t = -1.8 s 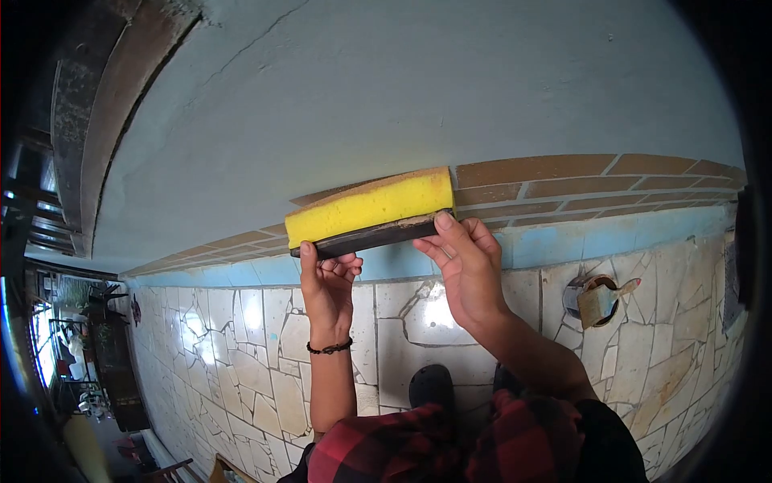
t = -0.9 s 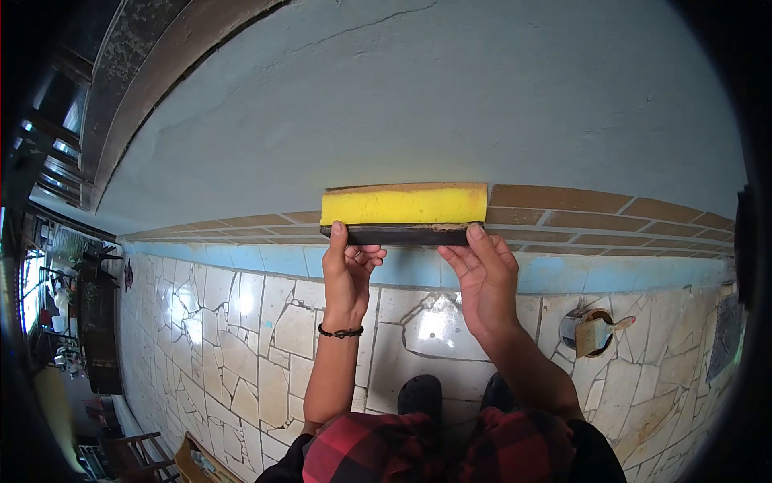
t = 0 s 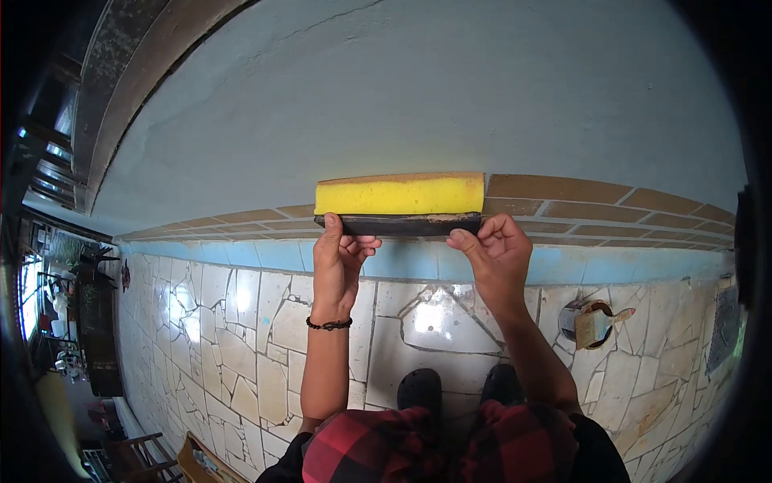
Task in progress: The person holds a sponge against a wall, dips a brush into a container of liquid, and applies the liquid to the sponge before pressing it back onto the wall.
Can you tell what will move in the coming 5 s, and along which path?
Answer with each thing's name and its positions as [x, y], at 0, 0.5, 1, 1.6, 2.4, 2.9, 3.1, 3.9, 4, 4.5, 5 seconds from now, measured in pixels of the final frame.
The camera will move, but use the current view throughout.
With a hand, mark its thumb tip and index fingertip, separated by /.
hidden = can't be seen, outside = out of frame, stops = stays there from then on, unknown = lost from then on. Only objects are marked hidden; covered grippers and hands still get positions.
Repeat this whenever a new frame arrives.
yellow sponge with black backing: [399, 203] [406, 199] [405, 198] [405, 198] [404, 198] [404, 199] [403, 198] [402, 200] [402, 199] [407, 204] [366, 298]
left hand: [324, 213]/[356, 225] [322, 211]/[360, 219] [325, 212]/[361, 215] [325, 212]/[362, 216] [323, 210]/[361, 219] [324, 211]/[361, 217] [324, 212]/[361, 216] [322, 212]/[358, 220] [322, 212]/[358, 220] [326, 216]/[356, 221] [293, 318]/[310, 282]
right hand: [458, 231]/[479, 235] [461, 223]/[484, 240] [463, 211]/[487, 229] [463, 206]/[488, 227] [461, 208]/[490, 229] [461, 210]/[489, 231] [461, 210]/[490, 230] [450, 243]/[460, 255] [449, 249]/[459, 255] [458, 231]/[462, 243] [438, 336]/[460, 303]

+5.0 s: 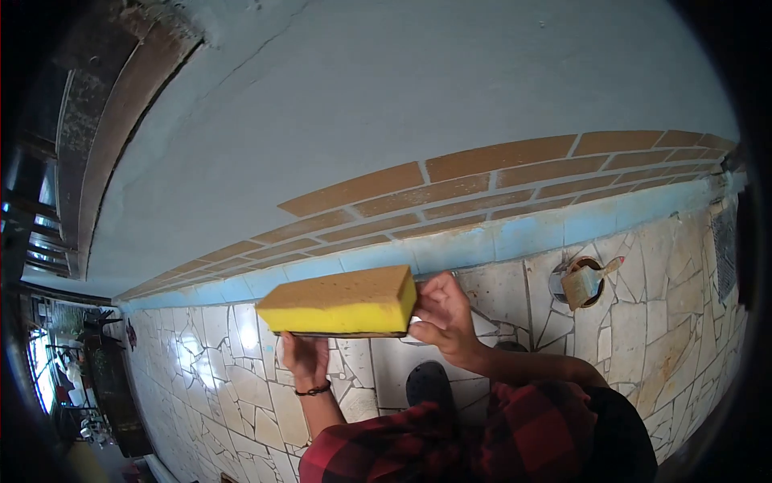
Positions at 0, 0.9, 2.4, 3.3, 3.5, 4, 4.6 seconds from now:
yellow sponge with black backing: [339, 303] [409, 300] [276, 359] [251, 360] [261, 370] [257, 355] [250, 344]
paintbrush with worn blue handle: [591, 280] [591, 280] [533, 303] [331, 326] [328, 324] [336, 324] [335, 327]
small can of brown paint: [579, 283] [579, 283] [525, 301] [339, 323] [336, 321] [341, 321] [341, 326]
left hand: [280, 335]/[290, 300] [355, 327]/[375, 293] [254, 341]/[273, 336] [232, 350]/[244, 343] [240, 361]/[254, 352] [244, 344]/[260, 339] [235, 332]/[249, 323]
right hand: [411, 325]/[427, 290] [453, 338]/[478, 282] [502, 322]/[532, 289] [333, 344]/[351, 307] [331, 339]/[347, 308] [336, 339]/[355, 314] [361, 313]/[366, 299]

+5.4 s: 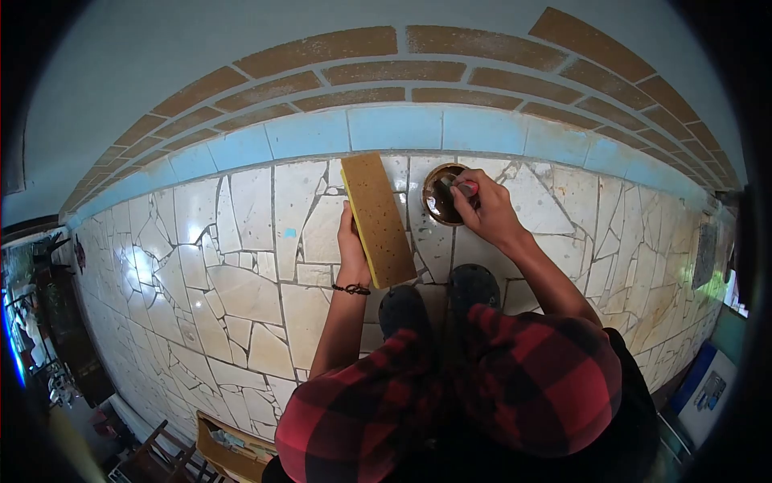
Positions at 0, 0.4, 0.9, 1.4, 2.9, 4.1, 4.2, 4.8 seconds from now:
yellow sponge with black backing: [378, 220] [371, 218] [375, 214] [380, 224] [393, 229] [420, 207] [423, 211] [434, 212]
paintbrush with worn blue handle: [458, 190] [454, 187] [470, 188] [477, 190] [445, 183] [493, 172] [487, 186] [473, 209]
left hand: [345, 202]/[373, 196] [339, 200]/[366, 194] [344, 197]/[370, 191] [354, 212]/[378, 202] [369, 220]/[393, 211] [394, 189]/[414, 176] [400, 192]/[420, 178] [411, 194]/[430, 178]
right hand: [456, 192]/[461, 179] [452, 191]/[457, 178] [480, 177]/[487, 168] [508, 176]/[515, 167] [434, 187]/[437, 165] [532, 122]/[522, 129] [516, 134]/[513, 135] [488, 163]/[495, 159]

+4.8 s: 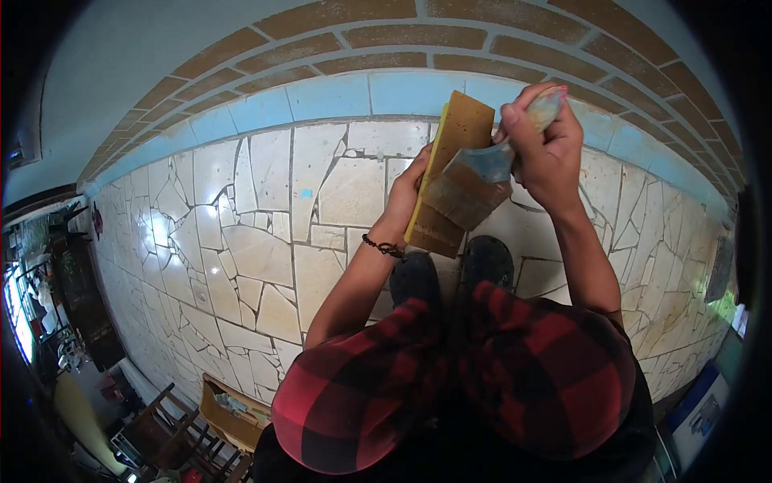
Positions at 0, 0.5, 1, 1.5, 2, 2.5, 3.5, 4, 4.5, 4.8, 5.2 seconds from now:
yellow sponge with black backing: [450, 174] [452, 173] [451, 171] [448, 174] [449, 173] [447, 179] [438, 185] [434, 205] [426, 195] stops
paintbrush with worn blue handle: [486, 163] [481, 176] [476, 168] [478, 161] [459, 174] [492, 130] [473, 174] [518, 100] [530, 86] [526, 86] [524, 83]
left hand: [427, 154]/[448, 140] [434, 153]/[456, 143] [432, 152]/[457, 146] [429, 153]/[453, 150] [430, 154]/[453, 144] [426, 156]/[449, 146] [417, 163]/[441, 156] [418, 166]/[445, 165] [412, 169]/[440, 169] [403, 163]/[434, 165] [400, 159]/[428, 157]
right hand: [502, 116]/[510, 115] [492, 126]/[501, 124] [479, 122]/[491, 119] [481, 110]/[491, 110] [460, 127]/[476, 123] [497, 91]/[510, 88] [478, 192]/[503, 176] [532, 54]/[539, 58] [543, 33]/[546, 41] [535, 30]/[536, 38] [542, 31]/[541, 41]

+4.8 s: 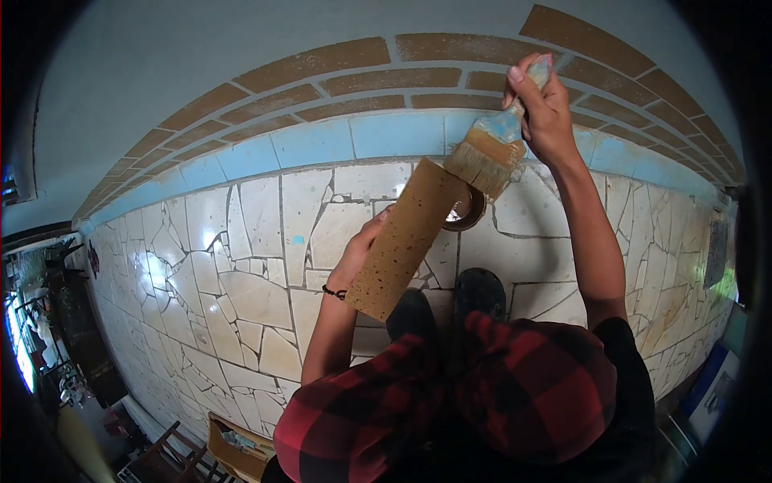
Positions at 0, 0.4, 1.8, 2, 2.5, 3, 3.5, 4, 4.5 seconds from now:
yellow sponge with black backing: [405, 239] [408, 242] [375, 221] [376, 223] [400, 216] [431, 214] [427, 228] [408, 216] [414, 234]
paintbrush with worn blue handle: [501, 129] [499, 125] [473, 185] [464, 192] [503, 180] [492, 179] [493, 161] [436, 262] [464, 161]
left hand: [387, 214]/[418, 212] [385, 210]/[411, 203] [358, 213]/[388, 205] [359, 213]/[389, 204] [376, 207]/[399, 198] [399, 201]/[416, 180] [400, 207]/[423, 192] [382, 201]/[402, 184] [392, 210]/[414, 200]
right hand: [508, 69]/[509, 76] [514, 69]/[514, 78] [481, 165]/[491, 164] [470, 172]/[479, 172] [536, 144]/[531, 153] [530, 134]/[536, 139] [503, 158]/[532, 146] [453, 269]/[469, 251] [463, 180]/[477, 168]

